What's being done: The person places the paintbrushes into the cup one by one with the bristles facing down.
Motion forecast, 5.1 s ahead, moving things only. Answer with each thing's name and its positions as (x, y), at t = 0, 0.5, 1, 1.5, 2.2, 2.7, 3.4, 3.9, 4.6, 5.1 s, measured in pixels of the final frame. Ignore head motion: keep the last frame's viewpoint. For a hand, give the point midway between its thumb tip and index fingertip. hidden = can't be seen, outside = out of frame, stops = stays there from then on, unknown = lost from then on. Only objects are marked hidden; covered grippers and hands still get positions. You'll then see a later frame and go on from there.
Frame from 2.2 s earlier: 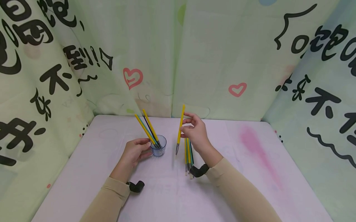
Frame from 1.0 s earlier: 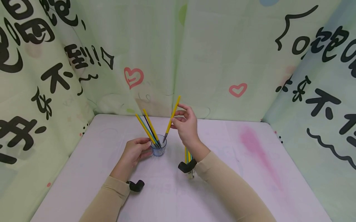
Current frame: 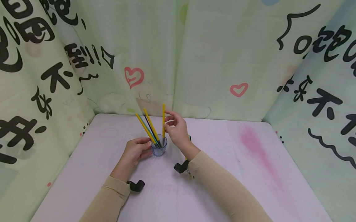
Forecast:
yellow paintbrush: (164, 125) (162, 127) (156, 127) stops
right hand: (169, 118) (167, 120) (167, 124) (173, 127) (179, 129) (184, 132) (192, 135) (198, 139) (196, 145) (197, 146)

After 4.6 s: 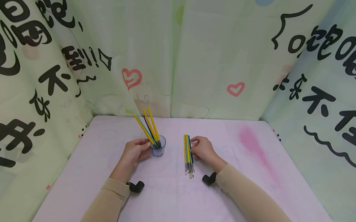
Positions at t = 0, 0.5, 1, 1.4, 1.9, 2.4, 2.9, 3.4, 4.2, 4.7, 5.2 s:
thin dark paintbrush: (191, 154) (191, 154) (192, 154) (192, 154) (193, 152) (194, 151) (192, 144) (188, 137) (182, 129) (177, 126) (173, 122)
right hand: (195, 145) (195, 145) (196, 145) (196, 144) (196, 143) (196, 143) (195, 135) (193, 129) (188, 122) (184, 119) (180, 115)

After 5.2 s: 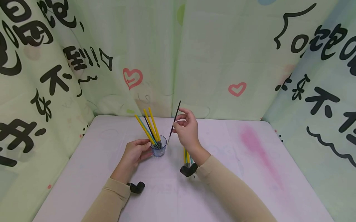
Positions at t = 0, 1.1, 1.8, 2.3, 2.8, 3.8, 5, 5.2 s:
thin dark paintbrush: (174, 123) (164, 129) (160, 130) stops
right hand: (181, 115) (169, 122) (171, 127) (177, 129) (184, 129) (196, 137) (195, 144) (196, 145)

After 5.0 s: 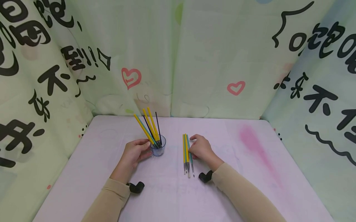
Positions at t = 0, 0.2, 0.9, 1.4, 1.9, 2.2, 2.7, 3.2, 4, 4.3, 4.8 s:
teal paintbrush: (191, 155) (191, 156) (193, 155) (193, 154) (193, 151) (192, 147) (191, 140) (188, 132) (182, 123) (178, 121) (171, 122)
right hand: (195, 144) (195, 144) (196, 143) (196, 143) (197, 139) (197, 135) (198, 128) (196, 122) (191, 114) (187, 112) (180, 114)

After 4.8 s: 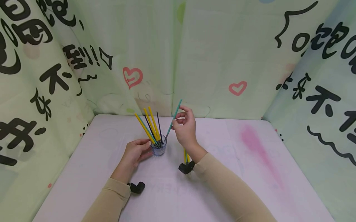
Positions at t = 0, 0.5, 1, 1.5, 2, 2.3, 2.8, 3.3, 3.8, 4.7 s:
teal paintbrush: (172, 121) (169, 123) (165, 126) (161, 127) stops
right hand: (181, 113) (174, 116) (171, 119) (169, 122) (173, 123) (176, 124) (184, 126) (187, 130) (191, 135) (193, 143)

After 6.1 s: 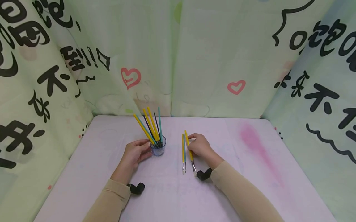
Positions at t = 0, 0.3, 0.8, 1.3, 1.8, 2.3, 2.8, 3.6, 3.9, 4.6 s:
wide yellow paintbrush: (190, 153) (189, 151) (187, 143) (185, 136) (184, 131) (182, 128) (179, 122) (170, 124) (167, 125) (161, 128)
right hand: (194, 142) (192, 139) (191, 131) (192, 125) (191, 121) (190, 118) (187, 115) (177, 118) (173, 120) (168, 124)

